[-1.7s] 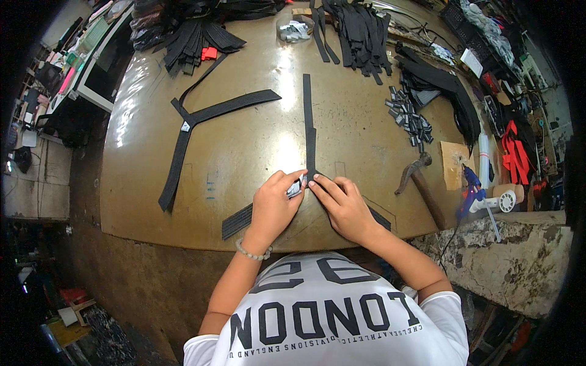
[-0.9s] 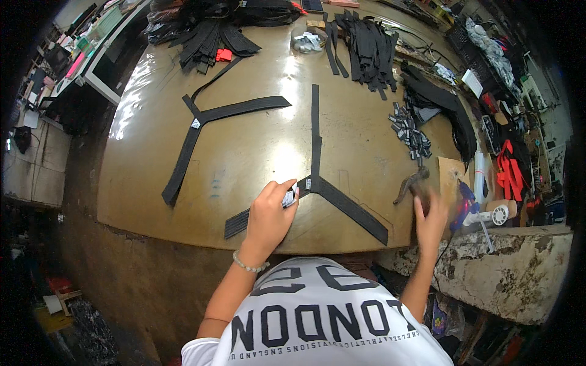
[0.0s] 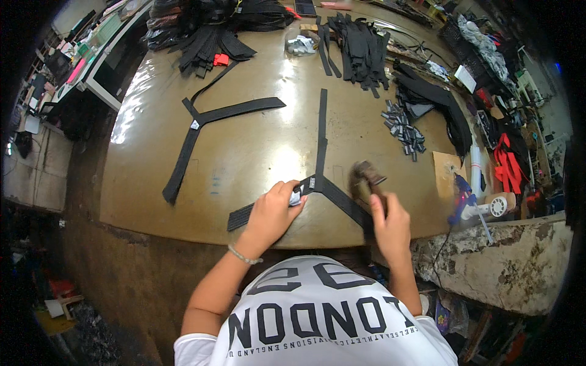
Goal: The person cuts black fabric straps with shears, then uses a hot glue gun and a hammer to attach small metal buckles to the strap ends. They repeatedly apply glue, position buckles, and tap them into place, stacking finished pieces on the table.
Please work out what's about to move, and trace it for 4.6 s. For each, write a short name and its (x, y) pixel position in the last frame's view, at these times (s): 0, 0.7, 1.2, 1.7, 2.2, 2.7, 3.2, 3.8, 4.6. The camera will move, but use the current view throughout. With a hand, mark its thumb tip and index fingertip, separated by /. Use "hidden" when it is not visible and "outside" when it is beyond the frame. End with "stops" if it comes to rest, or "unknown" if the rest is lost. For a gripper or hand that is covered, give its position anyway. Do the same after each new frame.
black Y-shaped strap assembly: (319, 182) (335, 181) (333, 197) (314, 188) (319, 188) (312, 179) (312, 171) stops
wooden-handled claw hammer: (374, 195) (416, 184) stops
blue hot glue gun: (463, 192) (463, 192) (463, 192) (463, 192) (463, 192) (463, 192) (448, 152) (348, 156) (461, 179)
bunch of small grey-white labels: (296, 197) (323, 201) (312, 196) (303, 187) (309, 195) (302, 190) (294, 194) (298, 193) (275, 175)
left hand: (303, 200)/(296, 187) (338, 201)/(335, 206) (325, 199)/(310, 200) (307, 190)/(304, 176) (305, 199)/(318, 181) (298, 195)/(311, 172) (299, 190)/(299, 181) (297, 197)/(305, 179) (290, 173)/(296, 165)
right hand: (374, 201)/(382, 197) (328, 179)/(324, 171) (327, 176)/(322, 164) (320, 182)/(316, 167) (319, 214)/(316, 205) (434, 208)/(437, 217) (436, 167)/(453, 152) (345, 170)/(357, 145) (457, 178)/(459, 186)

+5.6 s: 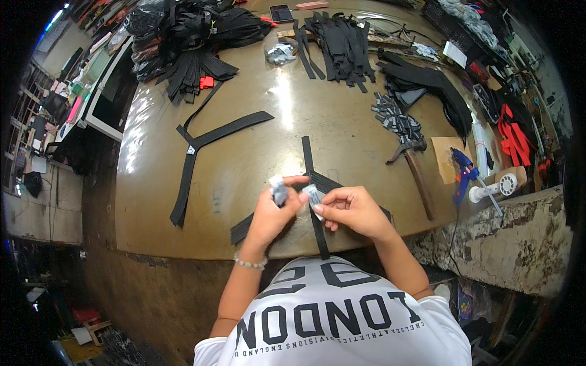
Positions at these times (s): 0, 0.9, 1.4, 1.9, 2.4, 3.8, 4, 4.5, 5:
black Y-shaped strap assembly: (310, 178) (310, 178) (310, 178) (310, 178) (310, 178) (311, 178) (312, 178) (310, 185) (306, 191)
wooden-handled claw hammer: (417, 177) (417, 177) (417, 177) (417, 177) (417, 177) (417, 177) (417, 177) (417, 177) (339, 201)
bunch of small grey-white labels: (278, 191) (281, 190) (290, 198) (291, 190) (289, 177) (294, 187) (296, 187) (304, 195) (268, 187)
small grey-white label: (313, 196) (320, 191) (321, 192) (316, 189) (313, 181) (317, 181) (316, 184) (314, 191) (314, 191)
left hand: (296, 191)/(303, 185) (313, 193)/(307, 190) (316, 197)/(314, 194) (307, 190)/(299, 191) (306, 178)/(290, 176) (304, 186)/(296, 181) (307, 185)/(295, 184) (307, 195)/(309, 180) (275, 181)/(280, 178)
right hand: (317, 209)/(316, 211) (328, 195)/(324, 172) (325, 199)/(319, 191) (319, 189)/(320, 192) (314, 181)/(325, 184) (319, 189)/(325, 179) (316, 180)/(311, 171) (345, 132)/(348, 115) (343, 206)/(352, 194)

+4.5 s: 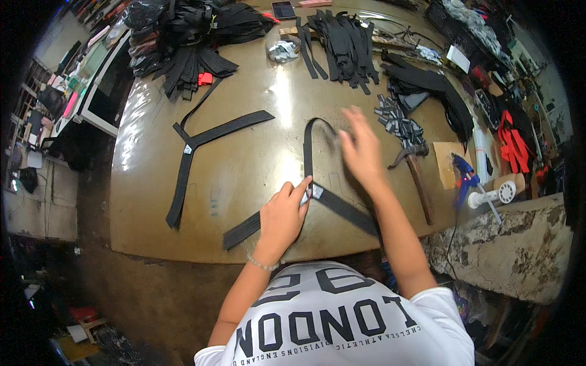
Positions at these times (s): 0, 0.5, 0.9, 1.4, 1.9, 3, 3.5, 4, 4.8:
black Y-shaped strap assembly: (310, 188) (306, 194) (306, 194) (304, 194) (329, 196) (185, 140) stops
wooden-handled claw hammer: (418, 179) (340, 207) (331, 205) (424, 181) (416, 185) stops
bunch of small grey-white labels: (304, 198) (267, 190) (272, 189) (290, 198) (301, 184) hidden (284, 229) (308, 242) (300, 265)
small grey-white label: (317, 191) (317, 191) (314, 193) (310, 196) (336, 202) (187, 139) stops
narrow black strap: (304, 51) (304, 51) (304, 51) (304, 51) (304, 51) (305, 57) (337, 171) (331, 191) (312, 174)
left hand: (307, 198)/(309, 182) (275, 184)/(280, 180) (287, 187)/(282, 182) (294, 200)/(289, 188) (302, 189)/(298, 183) (306, 97)/(298, 96) (303, 222)/(300, 232) (319, 246)/(307, 242) (312, 261)/(312, 248)
right hand: (347, 135)/(351, 117) (345, 212)/(353, 199) (330, 210)/(344, 211) (421, 183)/(427, 183) (414, 186)/(423, 186) (421, 188)/(429, 178) (308, 209)/(300, 213) (331, 153)/(327, 148) (366, 334)/(338, 331)

